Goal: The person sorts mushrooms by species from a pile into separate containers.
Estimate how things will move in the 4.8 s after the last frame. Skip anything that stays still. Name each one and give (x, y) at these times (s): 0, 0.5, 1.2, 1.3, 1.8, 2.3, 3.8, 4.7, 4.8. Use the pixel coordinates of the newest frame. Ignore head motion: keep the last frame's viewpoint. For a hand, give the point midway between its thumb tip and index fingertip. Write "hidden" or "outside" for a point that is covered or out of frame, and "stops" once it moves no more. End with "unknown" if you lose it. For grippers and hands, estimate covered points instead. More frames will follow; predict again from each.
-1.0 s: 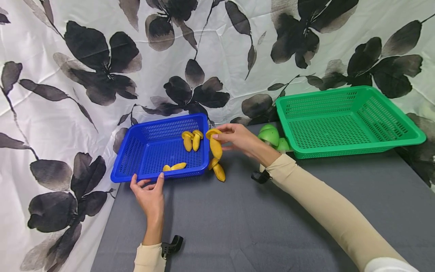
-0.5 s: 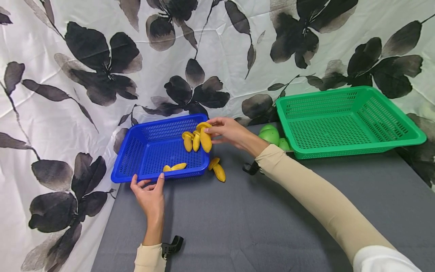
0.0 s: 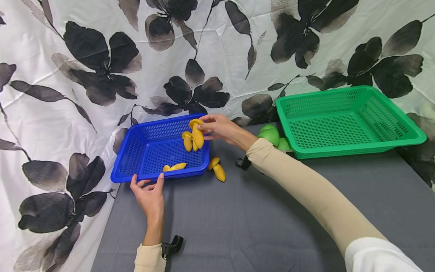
yellow toy mushroom: (197, 133) (191, 130) (185, 158) stops
right hand: (202, 124) (196, 122) (206, 125) (208, 126) (215, 136) (219, 144) (218, 163) stops

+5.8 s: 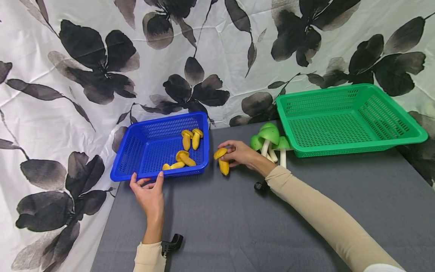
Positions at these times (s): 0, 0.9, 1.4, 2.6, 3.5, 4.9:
yellow toy mushroom: (222, 161) (223, 150) (219, 143) (202, 135) (195, 156) (195, 156)
right hand: (224, 153) (225, 142) (221, 134) (205, 126) (203, 128) (222, 135)

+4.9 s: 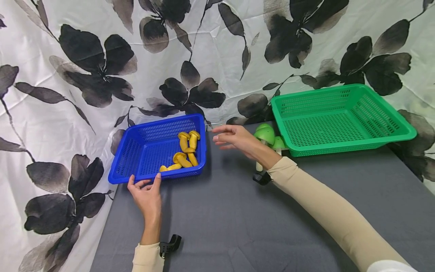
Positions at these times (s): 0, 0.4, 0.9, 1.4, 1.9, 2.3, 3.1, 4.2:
left hand: (149, 174) (149, 174) (151, 168) (161, 159) (170, 154) (176, 153) (196, 146) (226, 147)
right hand: (218, 135) (226, 136) (236, 137) (246, 137) (254, 138) (259, 140) (293, 140) (383, 138)

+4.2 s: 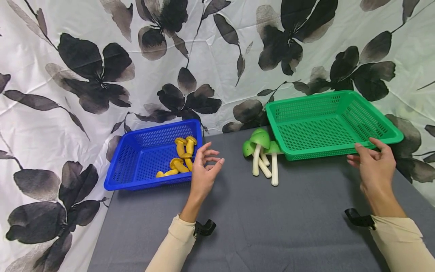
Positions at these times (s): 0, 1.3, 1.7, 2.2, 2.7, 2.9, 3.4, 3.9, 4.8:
green-capped toy mushroom with white stem: (258, 151) (256, 150) (257, 149) (254, 149) (250, 148) (249, 146) (250, 139) (254, 134) (274, 120)
left hand: (222, 151) (257, 154) (261, 153) (260, 154) (256, 153) (255, 152) (257, 144) (260, 137) (279, 121)
right hand: (372, 141) (380, 140) stops

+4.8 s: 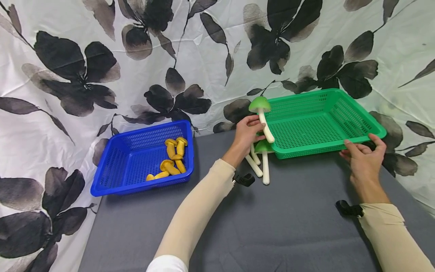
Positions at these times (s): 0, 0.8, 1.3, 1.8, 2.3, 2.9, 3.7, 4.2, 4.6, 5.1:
green-capped toy mushroom with white stem: (262, 119) (311, 126) stops
green-capped toy mushroom with white stem: (249, 160) (249, 160) (249, 160) (249, 160) (249, 160) (248, 157) (243, 154) (239, 152) (238, 145) (238, 138)
left hand: (268, 119) (271, 118) (249, 129) (239, 145) (243, 156) (251, 159) (249, 155) (245, 153) (244, 147) (244, 140)

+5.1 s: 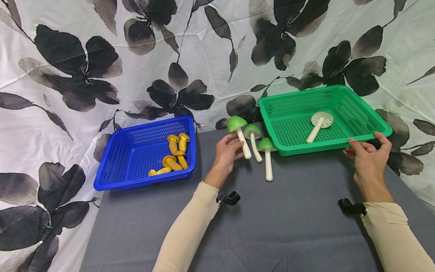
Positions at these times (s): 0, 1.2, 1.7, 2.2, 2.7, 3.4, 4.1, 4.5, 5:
green-capped toy mushroom with white stem: (241, 136) (256, 123) (262, 119) (268, 115) (273, 115) (310, 131) stops
left hand: (247, 137) (261, 123) (267, 118) (272, 114) (277, 112) (268, 115) (251, 131) (250, 137) (253, 140)

